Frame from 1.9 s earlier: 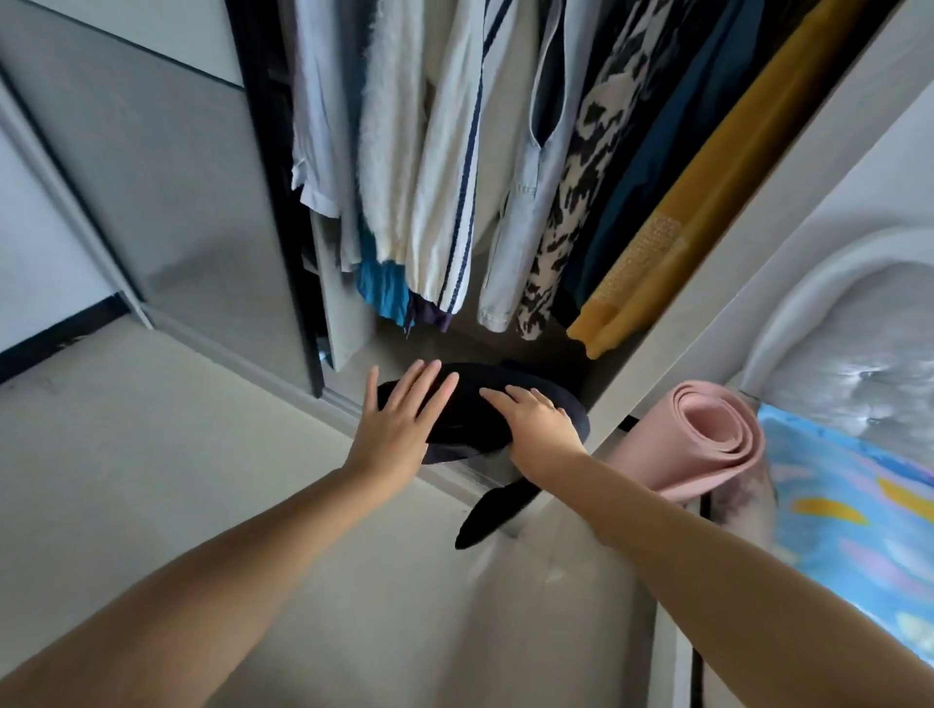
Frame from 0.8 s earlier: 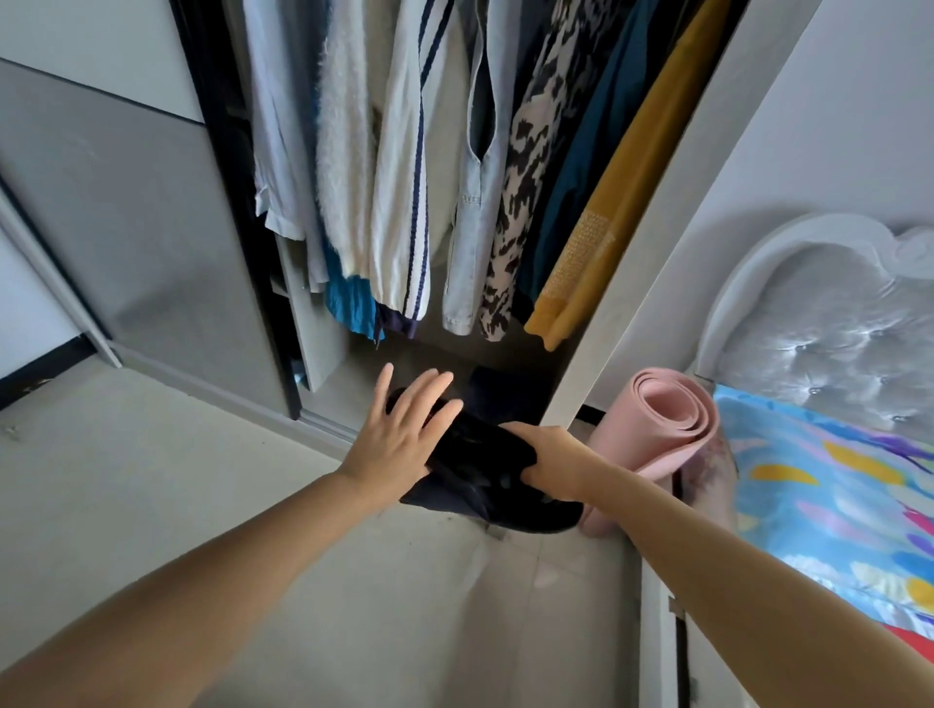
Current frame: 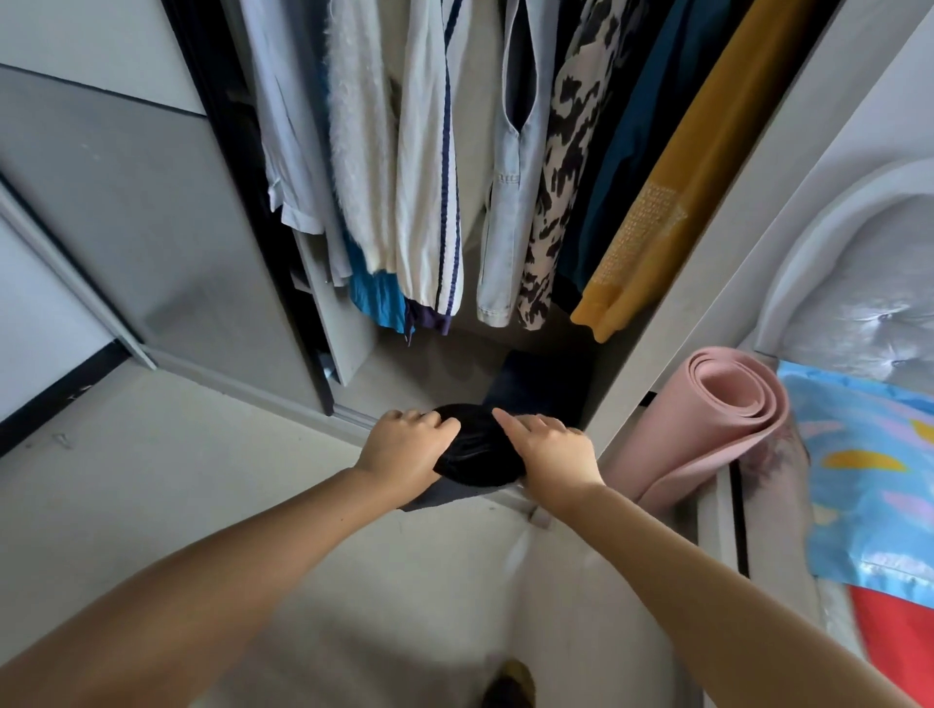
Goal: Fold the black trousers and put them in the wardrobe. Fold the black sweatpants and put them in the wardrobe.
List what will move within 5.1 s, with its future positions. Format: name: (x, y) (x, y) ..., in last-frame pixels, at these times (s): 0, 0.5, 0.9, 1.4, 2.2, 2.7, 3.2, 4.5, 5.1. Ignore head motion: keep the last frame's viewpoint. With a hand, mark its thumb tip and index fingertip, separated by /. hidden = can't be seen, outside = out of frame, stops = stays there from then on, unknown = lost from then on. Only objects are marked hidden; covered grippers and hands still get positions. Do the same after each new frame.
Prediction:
black trousers: (476, 450) (473, 362) (505, 354) (544, 377) (542, 347) (542, 347) hidden hidden hidden
left hand: (401, 473)/(424, 455) (436, 420)/(449, 397) (471, 390)/(488, 375) (528, 399)/(541, 379) (502, 415)/(521, 395) (512, 404)/(536, 393) (638, 515)/(690, 508) outside outside
right hand: (519, 457)/(499, 393) (507, 432)/(491, 399) (526, 416)/(519, 384) (549, 415)/(552, 389) (530, 421)/(533, 397) (535, 427)/(558, 412) (664, 609)/(701, 593) outside unknown

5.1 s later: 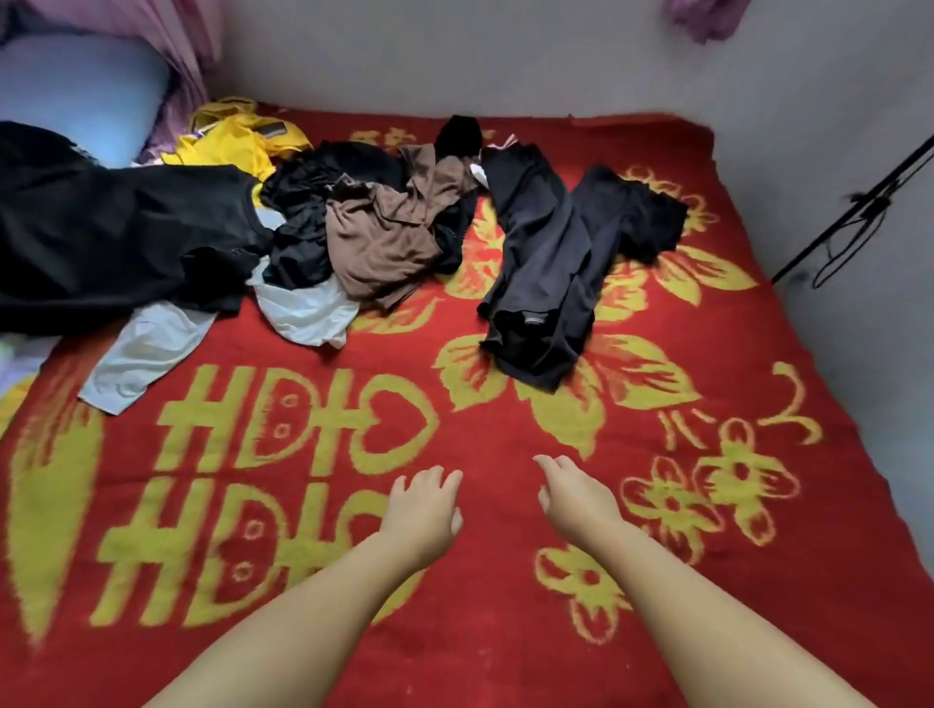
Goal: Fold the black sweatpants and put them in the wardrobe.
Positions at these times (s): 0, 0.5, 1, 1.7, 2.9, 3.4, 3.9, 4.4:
black sweatpants: (595, 248) (582, 316) (569, 355) (493, 407) (422, 421) (400, 406) (392, 455) (406, 451)
left hand: (455, 502)/(455, 464) (467, 437)/(463, 408) (466, 439)/(462, 404) (414, 450)/(414, 450) (351, 440)/(376, 426) (283, 328)/(317, 297) (326, 310)/(374, 299) (354, 246)/(402, 252)
right hand: (543, 478)/(536, 448) (534, 397)/(529, 368) (513, 451)/(503, 452) (520, 509)/(506, 520) (423, 387)/(398, 376) (459, 399)/(422, 364) (292, 301)/(364, 271) (357, 267)/(333, 282)

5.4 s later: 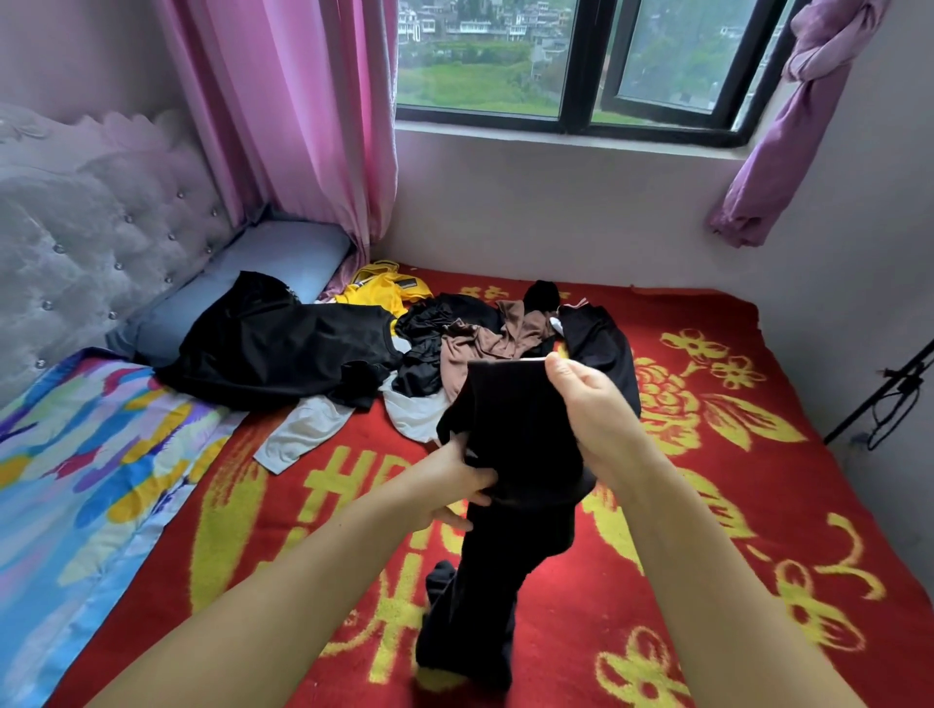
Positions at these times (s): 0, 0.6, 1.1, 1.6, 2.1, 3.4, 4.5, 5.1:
black sweatpants: (511, 496) (501, 459) (527, 434) (532, 408) (473, 474) (446, 380) (511, 476) (478, 591)
left hand: (494, 474)/(496, 441) (446, 374)/(471, 368) (361, 333)/(371, 332) (372, 240)/(372, 261) (464, 300)/(471, 302) (419, 163)/(420, 175) (480, 534)/(476, 519) outside
right hand: (545, 356)/(511, 371) (604, 319)/(596, 357) (650, 285)/(638, 294) (696, 297)/(670, 308) (525, 271)/(513, 301) (548, 380)/(534, 384) (626, 430)/(601, 412) (518, 586)/(486, 540)

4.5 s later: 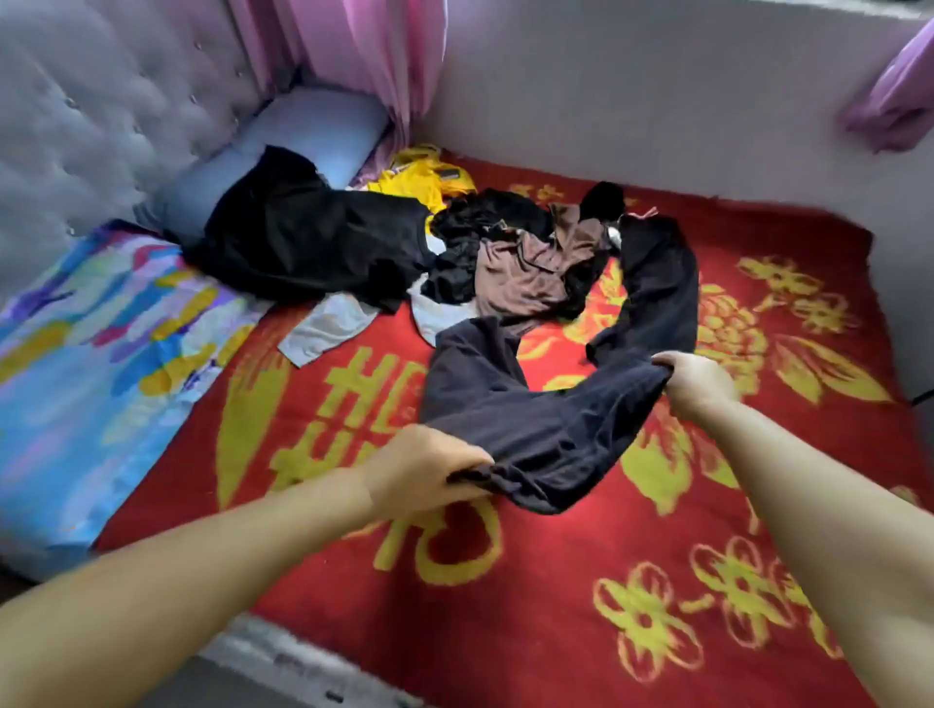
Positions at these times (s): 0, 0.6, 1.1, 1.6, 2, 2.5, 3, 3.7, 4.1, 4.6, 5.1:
black sweatpants: (533, 423) (485, 528) (482, 523) (479, 495) (483, 496) (481, 513) (482, 508) (486, 515) (480, 512) stops
left hand: (486, 489)/(485, 470) outside/(525, 707) (507, 675)/(495, 693) (470, 504)/(466, 468) (440, 648)/(460, 566) (422, 615)/(456, 620) (438, 468)/(442, 435) (428, 575)/(460, 538) (423, 499)/(437, 503) (477, 521)/(470, 487) (445, 560)/(461, 491)
right hand: (676, 386)/(650, 361) (527, 530)/(499, 480) outside/(523, 707) (513, 532)/(516, 488) (508, 653)/(493, 563) (528, 614)/(490, 616) (525, 473)/(515, 443) (522, 572)/(484, 537) (517, 502)/(499, 500) (493, 519)/(499, 486) (519, 567)/(489, 517)

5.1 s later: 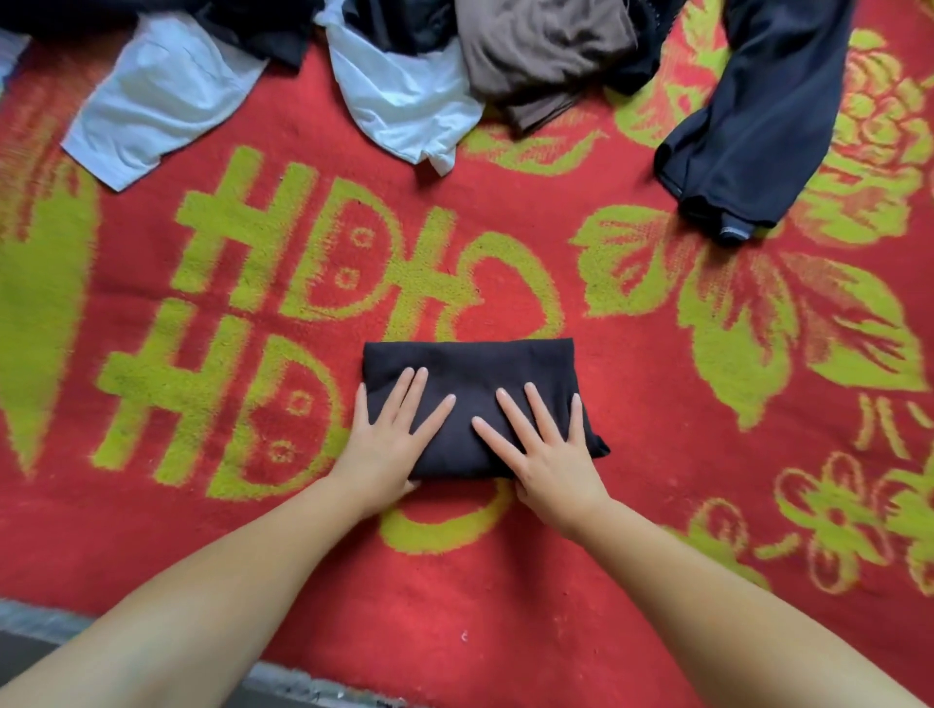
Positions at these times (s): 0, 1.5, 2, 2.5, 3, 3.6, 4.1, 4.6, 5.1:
black sweatpants: (471, 406) hidden hidden hidden outside outside outside outside outside

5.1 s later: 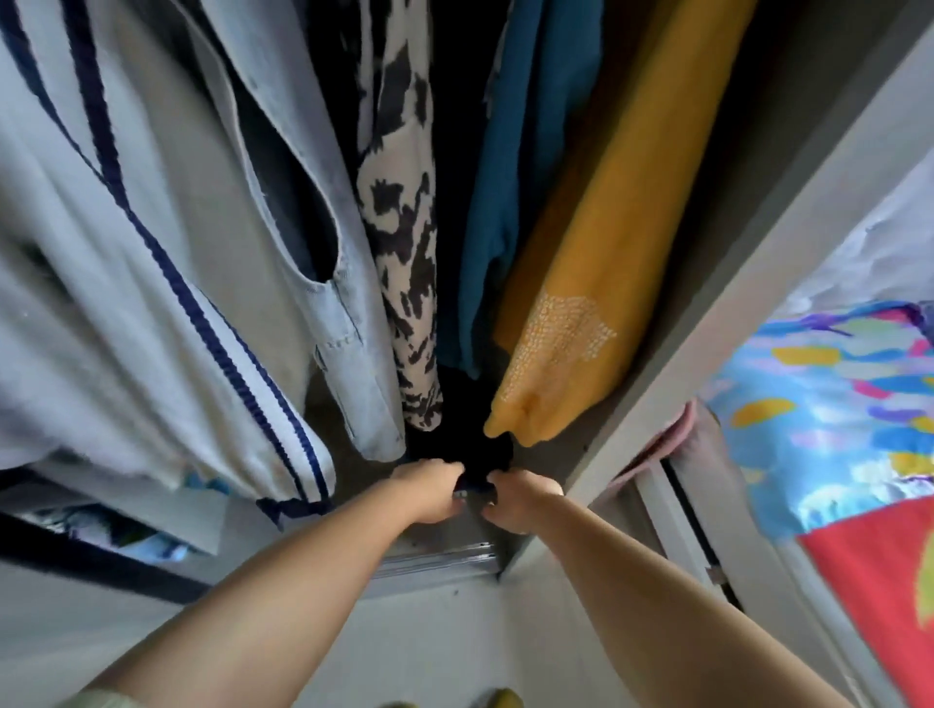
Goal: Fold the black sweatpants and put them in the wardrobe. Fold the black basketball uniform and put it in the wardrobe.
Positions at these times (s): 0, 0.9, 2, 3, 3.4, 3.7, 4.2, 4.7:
left hand: (465, 500)/(457, 475) outside outside outside outside outside outside outside
right hand: (483, 503)/(492, 480) outside outside outside outside outside outside outside

